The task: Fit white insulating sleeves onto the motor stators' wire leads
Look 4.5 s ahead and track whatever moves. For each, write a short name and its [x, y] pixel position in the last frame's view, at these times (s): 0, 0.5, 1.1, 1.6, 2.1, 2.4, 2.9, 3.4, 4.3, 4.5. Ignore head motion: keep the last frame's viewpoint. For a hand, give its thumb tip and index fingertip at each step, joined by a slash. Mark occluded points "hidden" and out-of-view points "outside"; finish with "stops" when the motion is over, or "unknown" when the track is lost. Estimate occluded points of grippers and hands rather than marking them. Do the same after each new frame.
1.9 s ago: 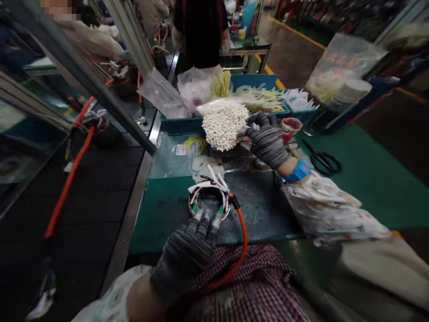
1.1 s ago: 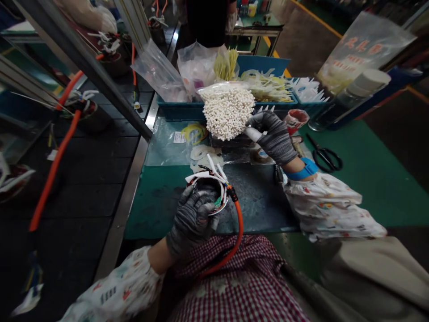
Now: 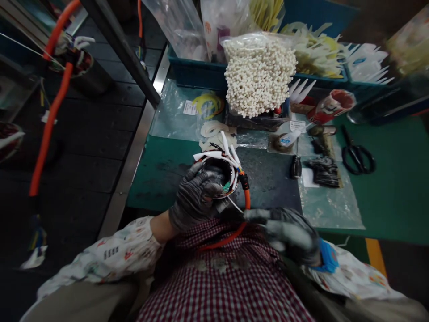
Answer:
motor stator with orange cable: [219, 176] [215, 176] [217, 177] [217, 177] [218, 173] [212, 176] [214, 174] [211, 173] [206, 172] [206, 171]
thin white cable tie: [235, 205] [210, 168] hidden hidden hidden hidden hidden [233, 169] [232, 154] [231, 153]
left hand: [227, 195]/[224, 192] [229, 194]/[228, 190] [229, 195]/[224, 192] [230, 195]/[226, 190] [230, 196]/[229, 184] [229, 192]/[226, 189] [198, 187]/[210, 190] [200, 194]/[202, 190] [211, 191]/[204, 189] [208, 192]/[205, 189]
right hand: [258, 222]/[235, 218] [216, 181]/[215, 182] [232, 187]/[229, 184] [233, 186]/[228, 185] [229, 203]/[226, 199] [213, 170]/[209, 172] [220, 168]/[211, 146] [235, 126]/[236, 116] [257, 198]/[250, 198] unknown

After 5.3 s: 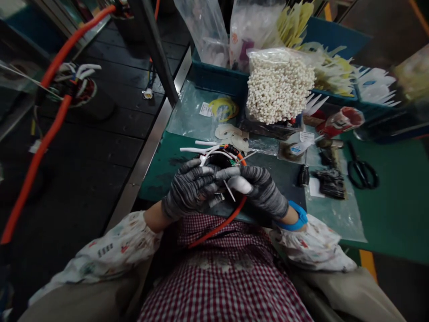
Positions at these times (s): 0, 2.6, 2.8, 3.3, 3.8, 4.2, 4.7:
motor stator with orange cable: [220, 169] [216, 166] [217, 170] [224, 191] [227, 190] [242, 188] [252, 184]
small white glue bottle: [297, 148] [258, 186] [239, 202] [242, 222] [245, 219] [265, 211] [273, 197]
thin white cable tie: [249, 156] [241, 155] [246, 166] [255, 221] [252, 217] hidden hidden
thin white cable tie: [229, 191] [211, 182] [215, 198] [229, 239] [232, 235] [246, 232] [257, 223]
left hand: [220, 194]/[221, 187] [217, 153]/[213, 144] [216, 161]/[213, 149] [215, 206]/[228, 184] [219, 201]/[227, 177] [248, 190]/[255, 170] [277, 168]/[262, 164]
right hand: [224, 180]/[217, 178] [254, 193]/[258, 190] [236, 208]/[237, 199] [234, 224]/[233, 213] [238, 218]/[237, 216] [256, 210]/[260, 212] [263, 195]/[269, 190]

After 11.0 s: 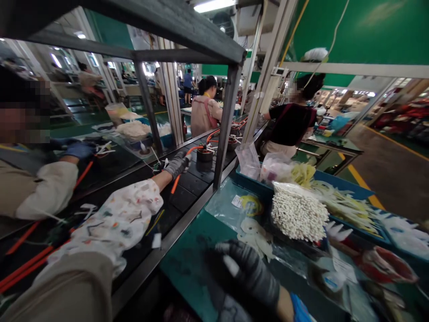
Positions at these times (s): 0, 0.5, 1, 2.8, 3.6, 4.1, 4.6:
motor stator with orange cable: [204, 157] [198, 167] [193, 179] [213, 261] [223, 262] [227, 268] [229, 265]
right hand: [226, 258]/[216, 248] [198, 190]/[201, 197] [204, 223]/[205, 232] [223, 281]/[215, 270] [246, 265]/[242, 252] [240, 254]/[234, 251] [247, 252]/[239, 247]

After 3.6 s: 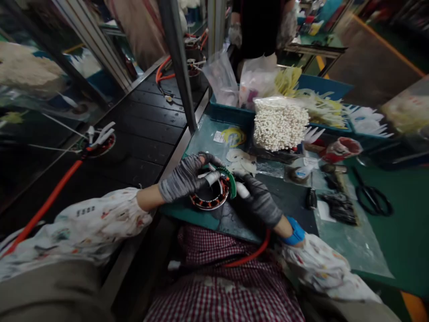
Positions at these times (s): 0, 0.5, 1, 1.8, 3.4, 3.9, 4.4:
motor stator with orange cable: [210, 190] [215, 193] [217, 191] [223, 197] [240, 182] [216, 187] [205, 188]
left hand: [220, 174]/[222, 168] [233, 175]/[233, 170] [240, 165]/[234, 153] [242, 212]/[241, 194] [241, 145]/[232, 145] [205, 202]/[213, 192] [202, 202]/[211, 203]
right hand: [235, 186]/[230, 178] [229, 180]/[223, 180] [234, 177]/[228, 175] [246, 207]/[247, 202] [224, 197]/[223, 189] unknown

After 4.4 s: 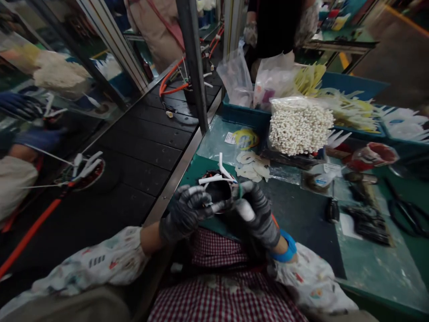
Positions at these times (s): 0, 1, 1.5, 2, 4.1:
motor stator with orange cable: [217, 191] [221, 205] [222, 210] [224, 211] [225, 205]
left hand: [210, 204]/[220, 205] [212, 222]/[223, 186] [209, 236]/[218, 199] [218, 237]/[221, 201] [237, 236]/[220, 198]
right hand: [236, 198]/[234, 190] [212, 227]/[203, 217] [211, 234]/[202, 222] [235, 231]/[224, 226] [234, 228]/[230, 203]

